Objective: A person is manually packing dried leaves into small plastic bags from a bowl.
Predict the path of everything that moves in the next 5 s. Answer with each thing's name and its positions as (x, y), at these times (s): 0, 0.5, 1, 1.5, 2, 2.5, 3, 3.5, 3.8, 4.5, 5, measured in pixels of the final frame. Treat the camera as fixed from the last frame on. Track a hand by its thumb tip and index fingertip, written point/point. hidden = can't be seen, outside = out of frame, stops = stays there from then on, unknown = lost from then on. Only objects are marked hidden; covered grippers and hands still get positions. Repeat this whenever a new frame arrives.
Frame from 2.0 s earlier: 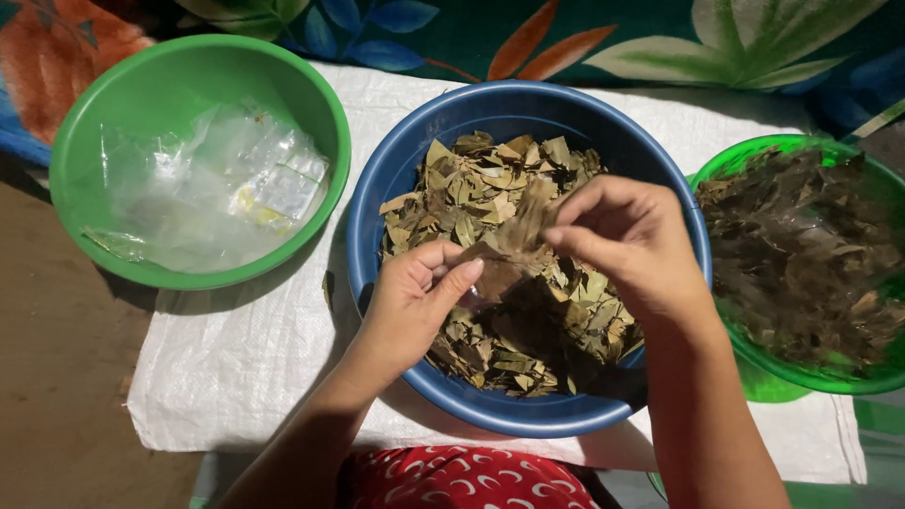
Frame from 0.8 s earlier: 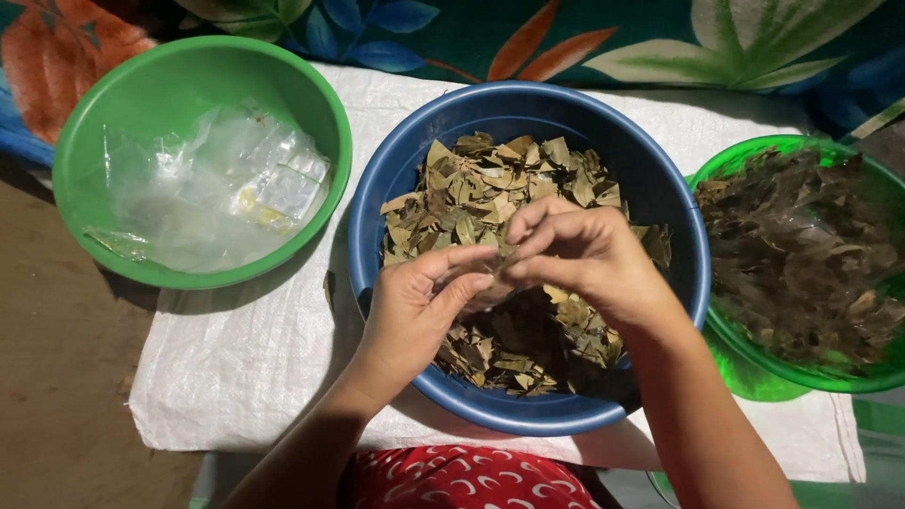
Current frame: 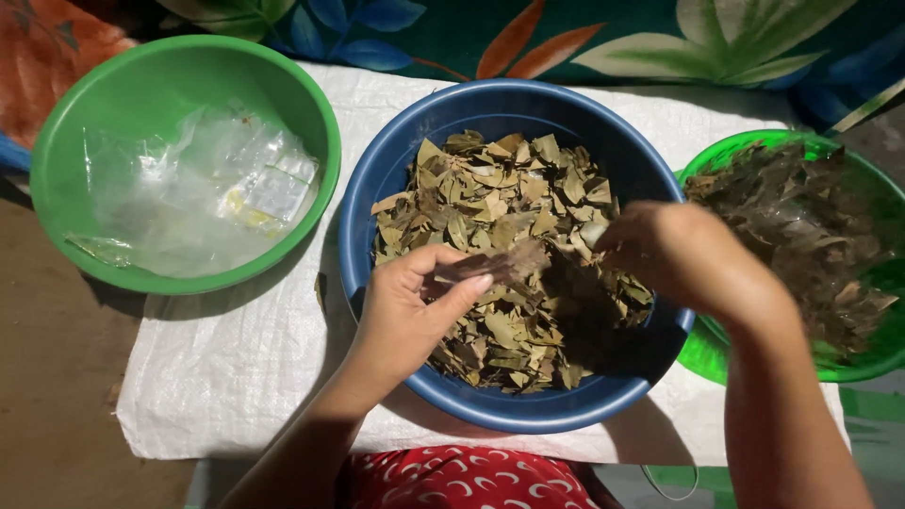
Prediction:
small clear plastic bag: (491, 266) (484, 263) (489, 255) (485, 260) (477, 259) (476, 261) (472, 272) (472, 275) (476, 282) (466, 276) (473, 261)
pale green dried leaf piece: hidden hidden (548, 220) (565, 232) (538, 210) (539, 209) (496, 246) (479, 265) hidden hidden hidden
left hand: (483, 287)/(485, 273) (476, 288)/(475, 275) (473, 283)/(471, 232) (457, 274)/(457, 255) (449, 270)/(460, 246) (451, 270)/(444, 245) (455, 271)/(451, 261) (465, 276)/(462, 273) (470, 273)/(465, 262) (486, 285)/(479, 285) (465, 281)/(466, 270)
right hand: (612, 263)/(600, 246) (592, 243)/(585, 238) (562, 226)/(553, 206) (582, 219)/(556, 212) (582, 217)/(549, 212) (535, 223)/(539, 155) (516, 256)/(507, 243) (484, 281)/(489, 276) (489, 279)/(474, 284) (483, 289)/(478, 282) (500, 224)/(479, 203)

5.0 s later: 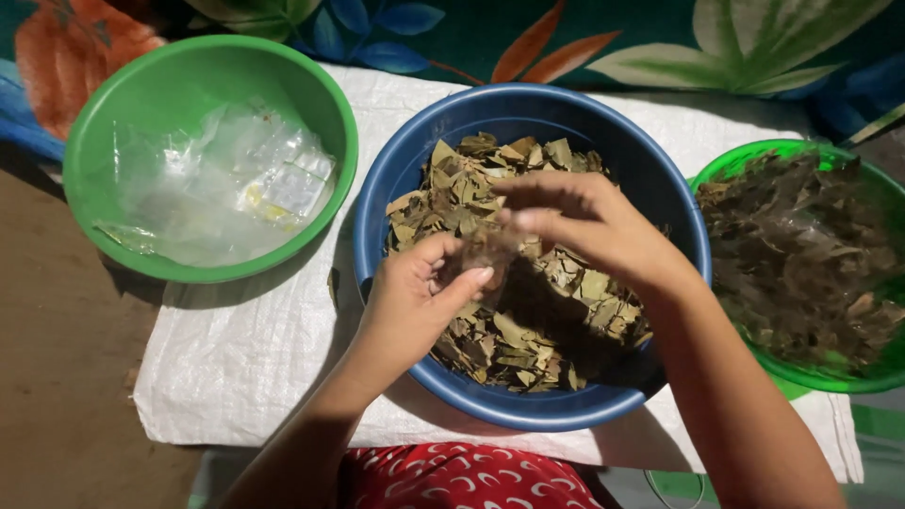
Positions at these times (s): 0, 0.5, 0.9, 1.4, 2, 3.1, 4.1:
small clear plastic bag: (488, 254) (616, 264) (787, 329) (767, 307) hidden hidden hidden
small clear plastic bag: hidden hidden hidden hidden hidden (233, 143) (209, 126)
left hand: (480, 274)/(481, 263) (475, 298)/(470, 262) (469, 311)/(468, 292) (469, 312)/(467, 293) (397, 280)/(399, 257) (240, 136)/(202, 123) (212, 73)/(202, 71)
right hand: (516, 218)/(495, 198) (653, 273)/(653, 266) (807, 365)/(816, 352) (755, 337)/(758, 320) (759, 338)/(749, 309) (569, 355)/(572, 331) (575, 352)/(573, 321)

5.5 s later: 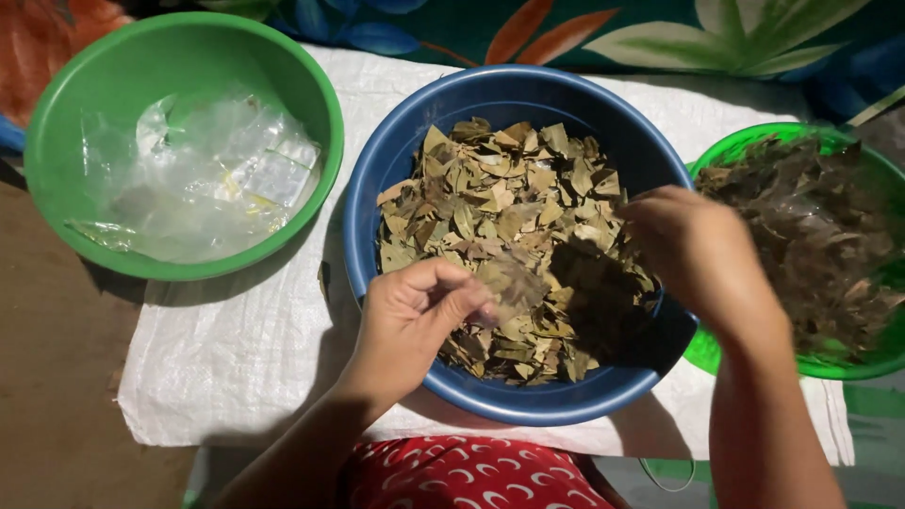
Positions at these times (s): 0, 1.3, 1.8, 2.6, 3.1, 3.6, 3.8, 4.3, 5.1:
small clear plastic bag: (509, 286) (494, 221) (499, 220) (504, 241) (505, 243) (500, 240) (490, 233) (477, 225) (489, 234)
dark brown dried leaf piece: hidden (589, 177) (590, 170) (531, 228) (516, 239) (513, 237) hidden hidden hidden
left hand: (483, 294)/(488, 297) (460, 226)/(472, 239) (467, 220)/(476, 238) (486, 250)/(494, 232) (501, 258)/(508, 218) (510, 260)/(502, 227) (483, 242)/(470, 229) (450, 217)/(454, 221) (467, 236)/(469, 236)
right hand: (630, 227)/(619, 217) (622, 187)/(617, 147) (619, 177)/(624, 137) (553, 224)/(565, 197) (525, 246)/(540, 239) (561, 247)/(562, 136) (561, 262)/(555, 142) (521, 235)/(516, 209) (567, 203)/(579, 185)

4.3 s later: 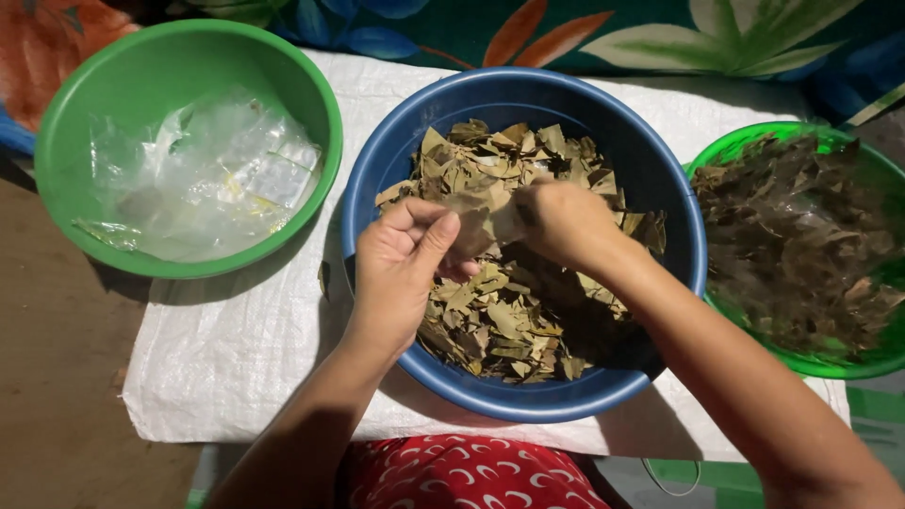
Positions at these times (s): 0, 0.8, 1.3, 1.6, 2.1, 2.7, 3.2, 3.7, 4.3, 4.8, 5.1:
small clear plastic bag: (478, 221) (489, 229) (494, 229) (502, 234) (509, 243) (490, 224) (506, 243) (504, 241) (507, 247) (516, 259) (509, 258)
small olive dried leaf piece: hidden (551, 191) (514, 216) (509, 230) hidden hidden hidden hidden hidden hidden hidden
brown dried leaf piece: hidden hidden hidden hidden hidden hidden (582, 232) (545, 223) (524, 242) (536, 255) (523, 254)
left hand: (451, 213)/(455, 217) (467, 231)/(469, 231) (474, 233)/(476, 214) (480, 240)/(483, 220) (503, 252)/(508, 228) (480, 244)/(486, 217) (492, 246)/(500, 232) (492, 250)/(502, 237) (493, 250)/(499, 234) (516, 272)/(521, 245) (510, 269)/(512, 245)
right hand: (523, 232)/(517, 207) (565, 196)/(576, 178) (526, 244)/(522, 234) (544, 251)/(526, 233) (554, 246)/(528, 244) (600, 284)/(600, 273) (586, 232)/(571, 192) (548, 226)/(563, 195) (539, 233)/(562, 191) (565, 255)/(572, 245) (561, 269)/(556, 240)

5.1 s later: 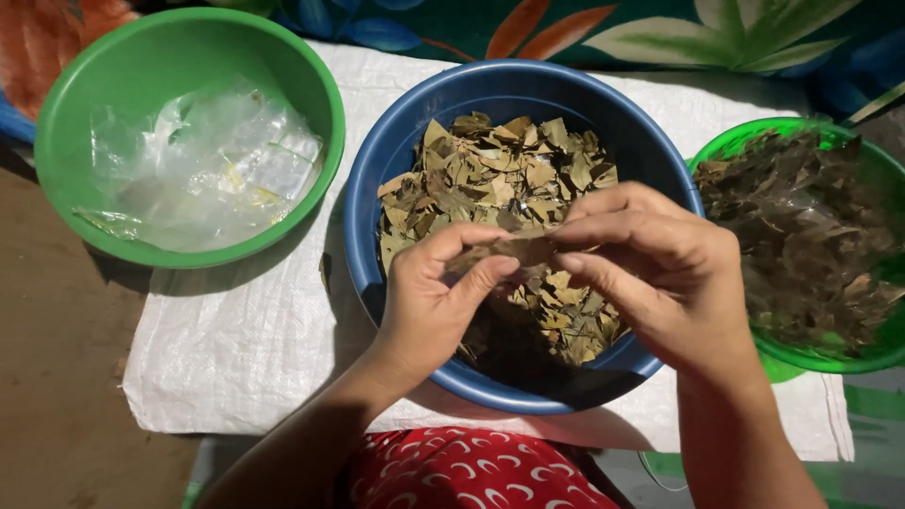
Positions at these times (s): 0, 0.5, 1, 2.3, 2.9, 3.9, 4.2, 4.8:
small clear plastic bag: (512, 254) (513, 259) (519, 248) (512, 254) (512, 268) (519, 269) (518, 274) (512, 276)
left hand: (513, 266)/(515, 242) (535, 281)/(530, 237) (535, 273)/(523, 232) (513, 282)/(517, 243) (510, 296)/(519, 248) (517, 298)/(523, 245) (519, 300)/(524, 254) (522, 291)/(529, 256)
right hand: (565, 266)/(560, 237) (562, 270)/(557, 250) (568, 256)/(574, 234) (593, 232)/(568, 216) (553, 269)/(541, 255) (575, 240)/(583, 228) (552, 252)/(559, 240) (538, 283)/(532, 278)

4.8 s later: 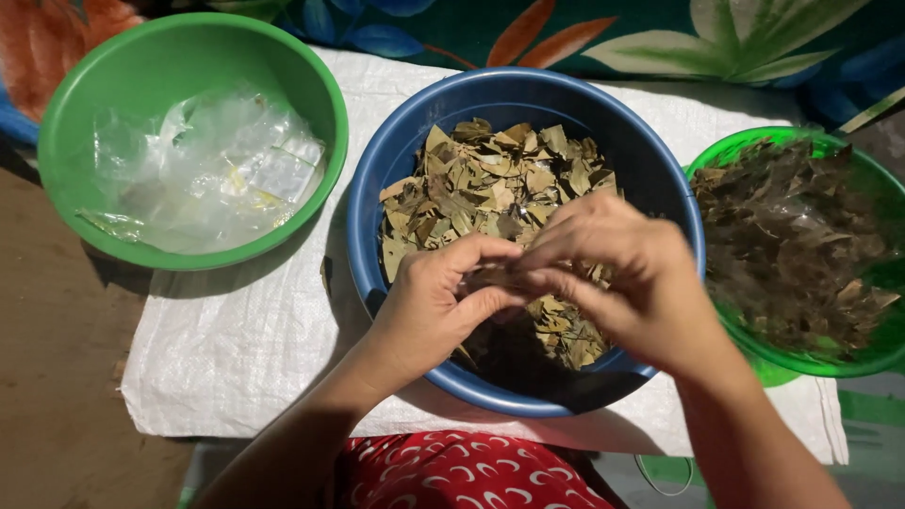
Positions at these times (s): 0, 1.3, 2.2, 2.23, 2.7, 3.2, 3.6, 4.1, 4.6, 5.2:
small clear plastic bag: (509, 277) (786, 299) hidden hidden hidden hidden hidden hidden hidden hidden
small clear plastic bag: hidden hidden hidden hidden hidden hidden hidden hidden (224, 124) (184, 121)
handful of dried leaves: hidden hidden (523, 290) (522, 291) (512, 216) (528, 262) (513, 262) stops
left hand: (519, 292)/(527, 257) (455, 360)/(458, 353) (446, 348)/(451, 344) (446, 348)/(452, 344) (450, 350)/(455, 344) (449, 349)/(453, 345) (444, 347)/(451, 343) (437, 358)/(444, 351) (225, 132)/(220, 112) (138, 98)/(151, 94)
right hand: (535, 284)/(529, 279) (766, 330)/(775, 319) (568, 333)/(452, 292) (551, 336)/(450, 290) (559, 241)/(521, 208) (584, 211)/(548, 148) (605, 206)/(578, 161) (581, 262)/(567, 236) (604, 304)/(595, 289) (595, 309)/(592, 290)

